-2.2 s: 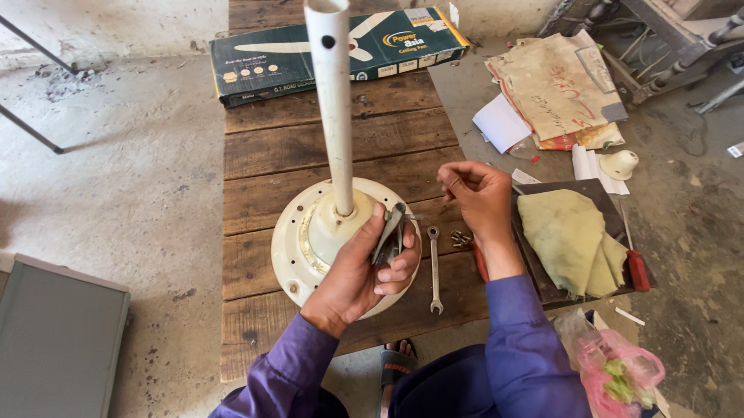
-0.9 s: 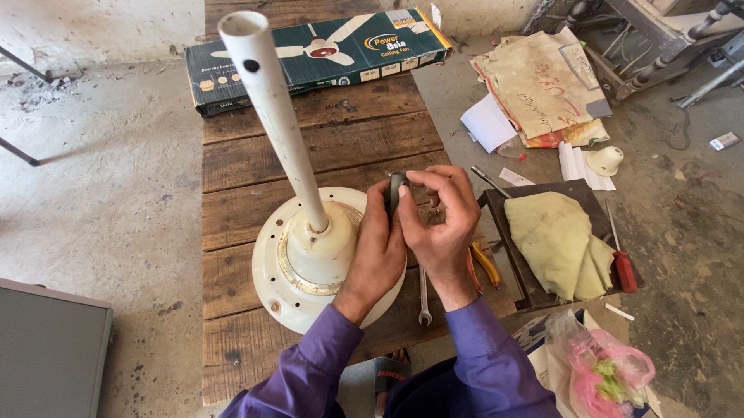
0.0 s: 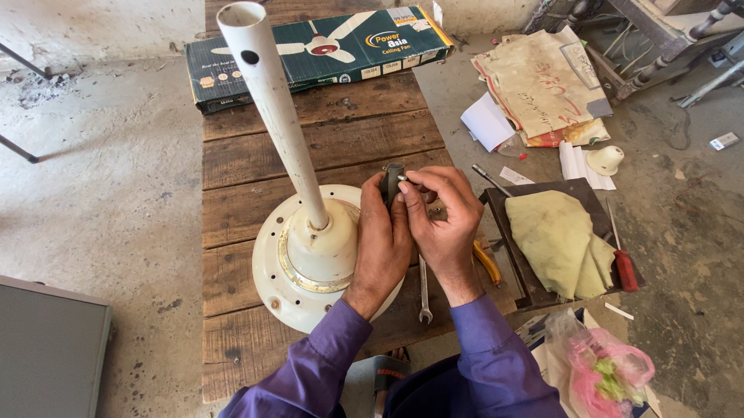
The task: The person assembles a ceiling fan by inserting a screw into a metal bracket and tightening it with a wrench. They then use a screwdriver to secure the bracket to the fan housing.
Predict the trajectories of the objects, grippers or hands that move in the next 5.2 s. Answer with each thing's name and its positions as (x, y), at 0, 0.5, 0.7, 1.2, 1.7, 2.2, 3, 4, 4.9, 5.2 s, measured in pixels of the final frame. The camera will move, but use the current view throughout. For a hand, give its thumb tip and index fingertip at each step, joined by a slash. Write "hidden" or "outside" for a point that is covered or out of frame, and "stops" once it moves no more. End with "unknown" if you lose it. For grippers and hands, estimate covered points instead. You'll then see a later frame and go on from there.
dark metal shackle bracket with rubber roller: (393, 185) (391, 182) (392, 182) (393, 185) (400, 187) (398, 190) (416, 185) (415, 183) (385, 189) (347, 98)
silver bolt: (402, 178) (411, 178) (439, 161) (435, 187) (431, 214) stops
left hand: (402, 194)/(388, 175) (399, 192)/(388, 175) (401, 193)/(388, 174) (402, 196)/(386, 177) (409, 200)/(392, 174) (410, 209)/(374, 166) (404, 197)/(393, 171) (416, 212)/(399, 169) (387, 231)/(354, 179) (358, 158)/(296, 84)
right hand: (402, 183)/(411, 174) (427, 179)/(430, 176) (451, 166)/(452, 163) (434, 216)/(437, 211) (431, 179)/(429, 160) (417, 212)/(394, 179) (423, 199)/(417, 182) (417, 194)/(418, 161) (398, 207)/(398, 148) (363, 108)/(372, 27)

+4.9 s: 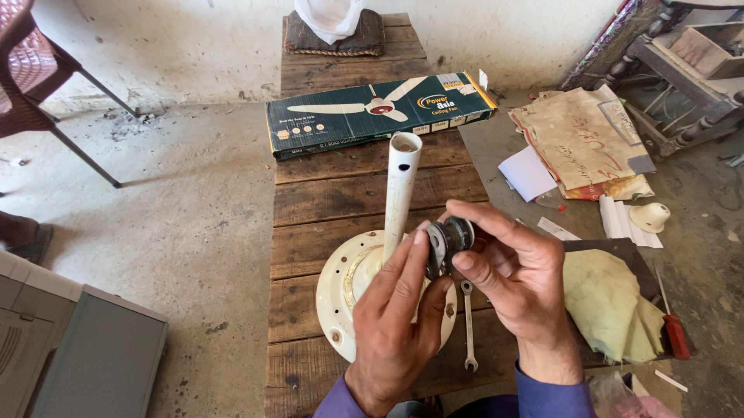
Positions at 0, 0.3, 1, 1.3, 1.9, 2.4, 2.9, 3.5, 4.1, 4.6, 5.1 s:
dark metal shackle bracket with rubber roller: (446, 243) (435, 175) (405, 133) (412, 137) (425, 137) (412, 148) (416, 158) (426, 161) (415, 155) stops
left hand: (445, 280)/(422, 234) (433, 219)/(398, 164) (423, 182)/(376, 131) (428, 187)/(381, 139) (401, 187)/(386, 126) (416, 189)/(421, 166) (412, 192)/(415, 177) (422, 198)/(420, 183) (420, 207)/(404, 163) (424, 202)/(404, 163) (420, 201)/(405, 160)
right hand: (458, 260)/(459, 208) (450, 185)/(462, 126) (429, 124)/(429, 89) (448, 165)/(438, 124) (419, 180)/(423, 138) (422, 185)/(428, 145) (418, 194)/(430, 152) (434, 200)/(435, 159) (429, 193)/(430, 157) (434, 188)/(434, 160) (475, 196)/(474, 174)

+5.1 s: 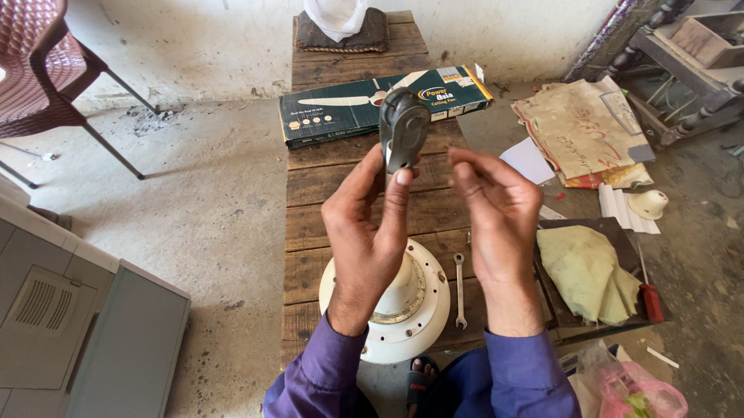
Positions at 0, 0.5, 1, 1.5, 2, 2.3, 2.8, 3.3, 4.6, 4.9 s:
dark metal shackle bracket with rubber roller: (403, 129) (402, 127) (401, 125) (400, 127) (397, 127) (397, 128) (397, 129) (397, 129) (419, 131) (419, 132)
silver bolt: hidden (467, 238) (467, 239) (473, 237) (480, 185) (471, 169) (428, 196) (418, 183) (415, 175) (422, 178)
right hand: (459, 172)/(459, 153) (491, 224)/(493, 219) (464, 246)/(473, 242) (474, 235)/(479, 238) (488, 196)/(497, 190) (487, 186)/(503, 175) (446, 218)/(466, 191) (432, 205)/(448, 184) (427, 169)/(441, 196) (436, 168)/(445, 169)

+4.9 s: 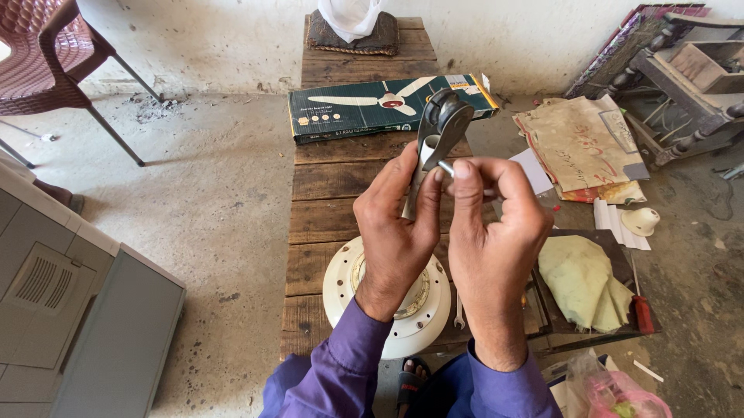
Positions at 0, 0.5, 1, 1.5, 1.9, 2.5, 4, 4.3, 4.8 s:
left hand: (436, 171)/(421, 139) (435, 172)/(418, 136) (435, 175)/(417, 138) (435, 170)/(419, 135) (433, 170)/(418, 133) (434, 172)/(416, 137) (432, 169)/(416, 130) (431, 166)/(415, 129) (431, 169)/(412, 125)
right hand: (459, 161)/(466, 164) (451, 169)/(462, 173) (445, 174)/(457, 162) (446, 169)/(458, 154) (447, 157)/(467, 178) (451, 161)/(467, 155) (442, 159)/(454, 157) (442, 164)/(456, 151) (442, 163)/(455, 147)

